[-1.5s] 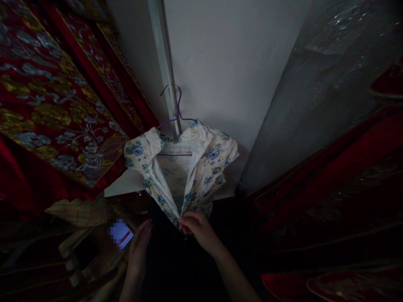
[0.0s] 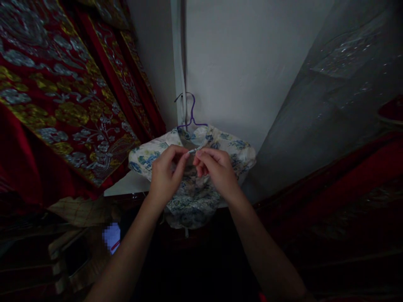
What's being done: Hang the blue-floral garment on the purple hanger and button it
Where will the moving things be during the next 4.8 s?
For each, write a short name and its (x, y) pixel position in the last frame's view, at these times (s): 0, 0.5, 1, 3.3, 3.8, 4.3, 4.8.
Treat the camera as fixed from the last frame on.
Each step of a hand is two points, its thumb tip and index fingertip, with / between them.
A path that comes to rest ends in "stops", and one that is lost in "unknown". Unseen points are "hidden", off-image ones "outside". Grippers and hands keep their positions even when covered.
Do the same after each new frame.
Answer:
white blue-floral garment: (190, 186) (176, 184) (178, 191) (196, 231) (210, 267) (210, 273) (209, 247)
left hand: (188, 156)/(189, 152) (132, 146)/(137, 149) (128, 154)/(132, 153) (208, 248)/(216, 262) (205, 248)/(208, 249) (179, 241)/(188, 215) (191, 236)/(193, 232)
right hand: (196, 151)/(195, 165) (196, 176)/(196, 186) (204, 202)/(205, 217) unknown

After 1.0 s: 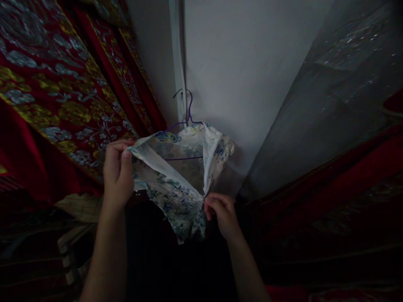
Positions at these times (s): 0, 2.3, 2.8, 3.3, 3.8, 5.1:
white blue-floral garment: (180, 186) (197, 224) (212, 258) (211, 265) (211, 240) (177, 188)
left hand: (130, 151)/(134, 150) (209, 241)/(217, 253) (206, 241)/(210, 242) (182, 234)/(190, 210) (193, 231)/(195, 226) (154, 163)/(156, 161)

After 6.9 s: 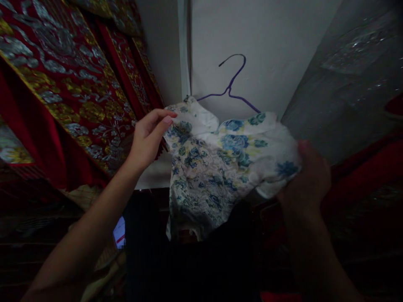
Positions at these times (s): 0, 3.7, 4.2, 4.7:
white blue-floral garment: (214, 168) (187, 182) (190, 183) (185, 180)
purple wire hanger: (227, 97) (185, 129) (179, 132) (180, 133)
right hand: (286, 149)/(255, 147) (236, 140)/(229, 139) stops

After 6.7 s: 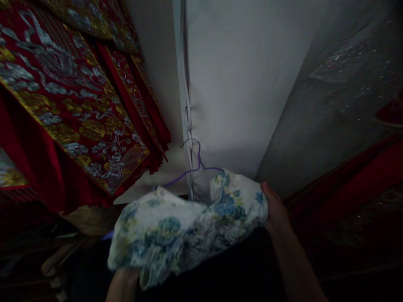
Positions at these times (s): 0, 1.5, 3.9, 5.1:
white blue-floral garment: (192, 228) (179, 205) (182, 198) (172, 209)
purple wire hanger: (199, 172) (191, 147) (179, 141) (188, 157)
left hand: (143, 217)/(156, 221) (177, 244)/(175, 234) (129, 213)/(149, 204) (162, 239)/(160, 238)
right hand: (258, 182)/(254, 190) (217, 154)/(220, 148) (229, 145)/(227, 151) unknown

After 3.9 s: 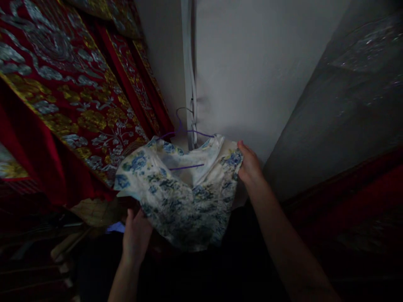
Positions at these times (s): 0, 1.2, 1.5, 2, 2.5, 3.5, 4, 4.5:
white blue-floral garment: (186, 195) (175, 205) (191, 201) (199, 196) (197, 194) (182, 192) (204, 203) (222, 231)
purple wire hanger: (184, 136) (194, 152) stops
left hand: (133, 208)/(152, 200) (166, 234)/(163, 233) (185, 238)/(177, 224) (200, 224)/(201, 227) (207, 217)/(207, 222) (129, 200)/(131, 195) (194, 217)/(197, 222) (214, 231)/(214, 210)

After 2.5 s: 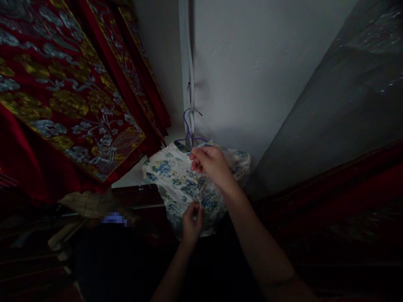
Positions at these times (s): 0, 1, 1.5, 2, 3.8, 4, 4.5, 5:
white blue-floral garment: (193, 186) (178, 185) (200, 196) (219, 225) (191, 206) (188, 208) (178, 202) (180, 213)
left hand: (204, 208)/(203, 213) (122, 193)/(124, 188) (189, 212)/(192, 216) (210, 225)/(211, 204) unknown
right hand: (190, 148)/(191, 160) (189, 211)/(190, 219) (200, 195)/(198, 205) (204, 204)/(195, 215) (204, 182)/(208, 170) (202, 182)/(204, 170) (200, 178)/(199, 172) (202, 173)/(209, 181)

